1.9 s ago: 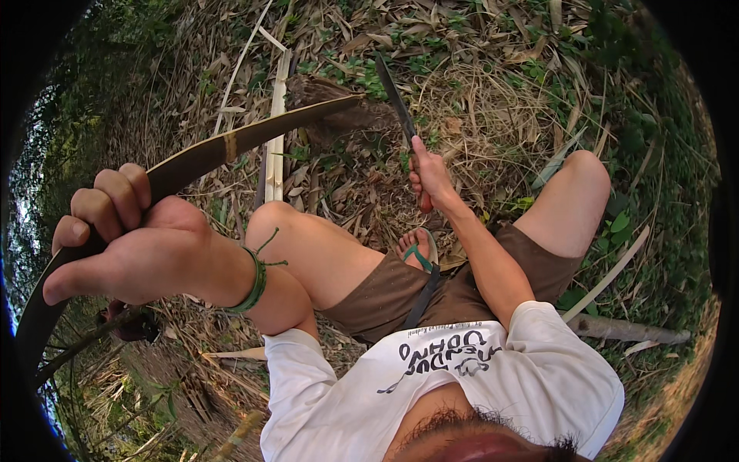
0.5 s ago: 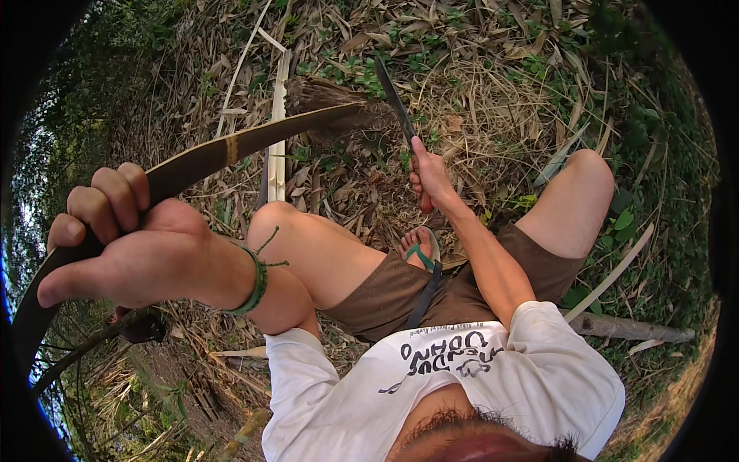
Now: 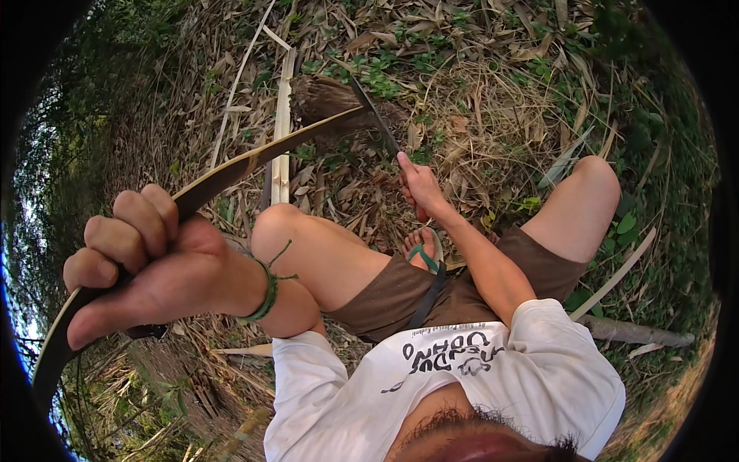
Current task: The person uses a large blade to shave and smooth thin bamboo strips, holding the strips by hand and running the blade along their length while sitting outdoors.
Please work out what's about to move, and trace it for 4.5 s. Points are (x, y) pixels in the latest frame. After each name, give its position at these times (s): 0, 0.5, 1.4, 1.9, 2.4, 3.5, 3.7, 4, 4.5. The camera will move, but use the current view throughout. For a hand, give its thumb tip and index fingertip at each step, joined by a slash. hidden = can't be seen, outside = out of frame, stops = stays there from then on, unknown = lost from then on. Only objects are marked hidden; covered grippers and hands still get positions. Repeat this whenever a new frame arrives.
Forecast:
long split bamboo strip: (204, 188) (206, 193) (189, 202) (194, 209) (188, 201) (199, 193) (200, 188) (197, 191) (202, 184)
machete with reddish-brown handle: (389, 137) (441, 70) (373, 136) (384, 80) (368, 140) (393, 122) (385, 127) (395, 122) (398, 120)
left hand: (83, 362)/(113, 268) (91, 365)/(121, 288) (80, 341)/(111, 267) (88, 346)/(116, 269) (77, 323)/(105, 247) (110, 363)/(111, 250) (109, 364)/(109, 246) (102, 367)/(102, 253) (97, 369)/(97, 259)
right hand: (403, 152)/(406, 183) (435, 109)/(407, 132) (393, 149)/(389, 178) (404, 105)/(397, 141) (381, 155)/(382, 186) (402, 143)/(400, 174) (398, 147)/(398, 177) (406, 142)/(402, 172) (408, 141)/(405, 171)

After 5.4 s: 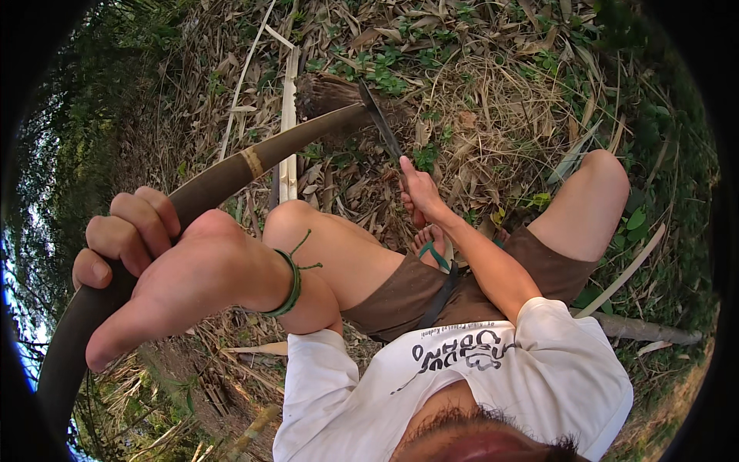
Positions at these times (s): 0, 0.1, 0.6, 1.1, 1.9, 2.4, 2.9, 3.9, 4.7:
long split bamboo strip: (210, 187) (209, 184) (209, 182) (225, 176) (200, 195) (201, 209) (203, 191) (214, 178) (224, 171)
machete with reddish-brown handle: (390, 141) (393, 137) (399, 109) (403, 128) (408, 124) (408, 122) (407, 122) (404, 86) (395, 89)
left hand: (98, 383)/(98, 249) (95, 373)/(102, 240) (97, 381)/(101, 252) (103, 346)/(131, 246) (97, 390)/(115, 292) (95, 412)/(109, 305) (85, 395)/(109, 277) (77, 372)/(112, 280) (89, 316)/(135, 242)
right hand: (404, 158)/(407, 187) (410, 153)/(412, 185) (410, 136)/(402, 166) (415, 142)/(411, 175) (420, 141)/(414, 173) (420, 141)/(415, 173) (420, 141)/(416, 173) (426, 106)/(414, 145) (415, 104)/(417, 143)

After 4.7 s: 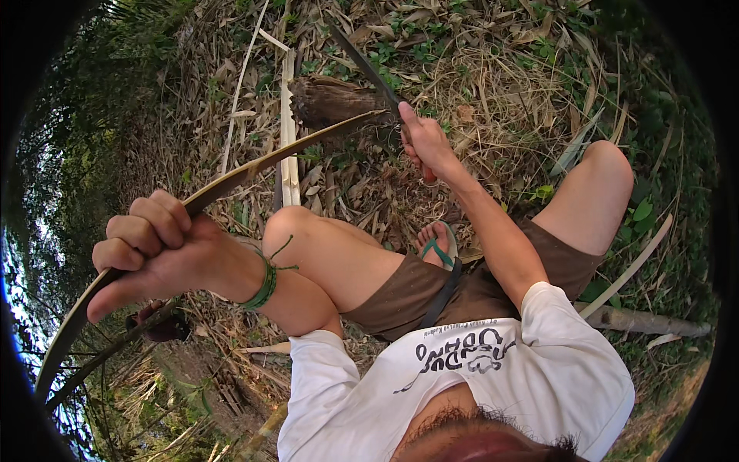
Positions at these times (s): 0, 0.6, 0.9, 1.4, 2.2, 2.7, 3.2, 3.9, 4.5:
long split bamboo strip: (214, 191) (222, 191) (220, 206) (228, 206) (208, 218) (196, 225) (224, 177) (192, 212) (172, 246)
machete with reddish-brown handle: (385, 90) (394, 128) (428, 51) (395, 127) (389, 138) (376, 111) (403, 45) (376, 121) (380, 58)
left hand: (101, 330)/(138, 262) (108, 327)/(147, 259) (120, 339)/(151, 275) (129, 332)/(164, 268) (125, 320)/(137, 248) (126, 362)/(129, 286) (147, 274)/(187, 202) (113, 370)/(130, 292) (89, 377)/(120, 297)
right hand: (406, 104)/(411, 142) (407, 141)/(409, 176) (443, 74)/(416, 113) (409, 135)/(412, 170) (398, 155)/(405, 180) (386, 130)/(397, 158) (417, 70)/(397, 111) (393, 137)/(396, 171) (397, 89)/(383, 120)

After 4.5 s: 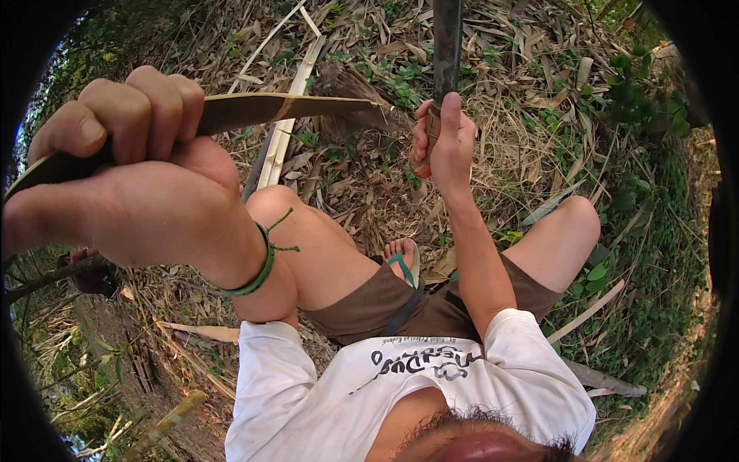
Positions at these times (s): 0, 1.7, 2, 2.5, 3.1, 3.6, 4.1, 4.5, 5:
long split bamboo strip: (234, 111) (279, 90) (294, 87) (255, 110) (263, 105) (255, 86) (233, 90) (300, 77) (269, 114)
machete with reddish-brown handle: (446, 69) (395, 123) (471, 68) (388, 126) (381, 134) (390, 127) (425, 77) (377, 147) (396, 123)
right hand: (453, 99)/(419, 121) (406, 134)/(405, 168) (480, 90)/(437, 116) (396, 142)/(394, 175) (391, 151)/(384, 185) (399, 140)/(397, 176) (436, 100)/(420, 139) (386, 161)/(392, 188) (404, 145)/(395, 176)

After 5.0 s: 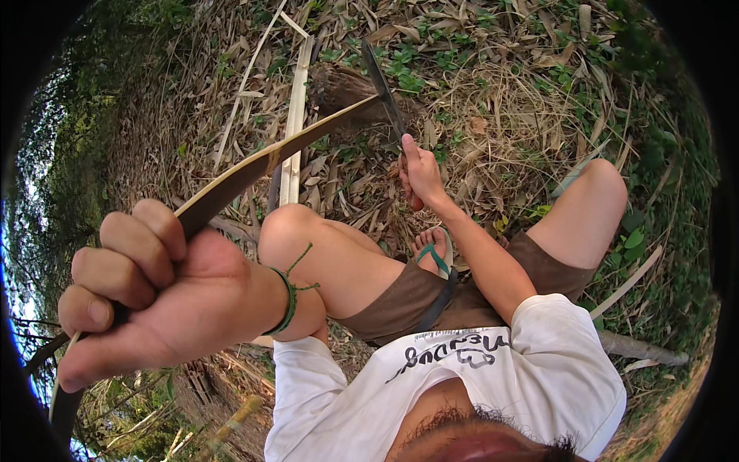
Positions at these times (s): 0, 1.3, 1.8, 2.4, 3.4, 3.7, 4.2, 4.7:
long split bamboo strip: (223, 188) (238, 158) (227, 151) (232, 147) (234, 143) (251, 142) (238, 178) (208, 164)
machete with reddish-brown handle: (395, 117) (389, 121) (436, 66) (387, 128) (399, 115) (412, 112) (436, 110) (433, 109)
left hand: (74, 403)/(115, 309) (44, 363)/(99, 236) (41, 337)/(96, 221) (39, 307)/(95, 193) (76, 321)/(108, 208) (83, 335)/(118, 224) (85, 346)/(104, 212) (43, 334)/(66, 214)
right hand: (407, 137)/(406, 170) (400, 140)/(405, 172) (442, 90)/(427, 132) (400, 147)/(411, 174) (414, 129)/(421, 159) (423, 123)/(422, 156) (445, 123)/(431, 152) (441, 125)/(432, 154)

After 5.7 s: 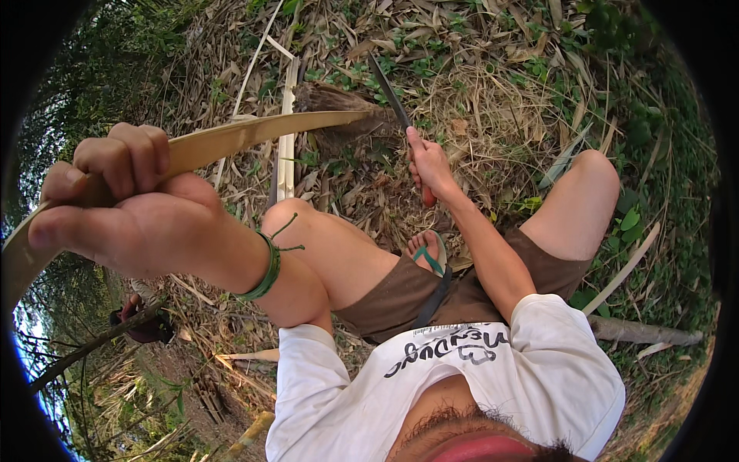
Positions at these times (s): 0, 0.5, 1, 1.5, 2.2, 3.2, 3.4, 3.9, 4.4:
long split bamboo strip: (204, 147) (219, 135) (218, 156) (206, 155) (262, 123) (199, 161) (198, 172) (251, 134) (220, 157)
machete with reddish-brown handle: (401, 114) (374, 147) (374, 141) (377, 133) (400, 125) (373, 124) (426, 64) (373, 163) (415, 116)
left hand: (43, 294)/(92, 185) (54, 253)/(104, 143) (54, 305)/(103, 200) (46, 296)/(101, 205) (145, 191)/(199, 151) (55, 280)/(99, 200) (63, 289)/(102, 211) (134, 141)/(193, 131) (76, 257)/(131, 201)
right hand: (411, 129)/(412, 158) (383, 161)/(392, 185) (386, 158)/(394, 186) (388, 147)/(396, 178) (408, 136)/(413, 165) (387, 137)/(396, 169) (439, 75)/(411, 118) (386, 175)/(394, 203) (425, 135)/(422, 165)

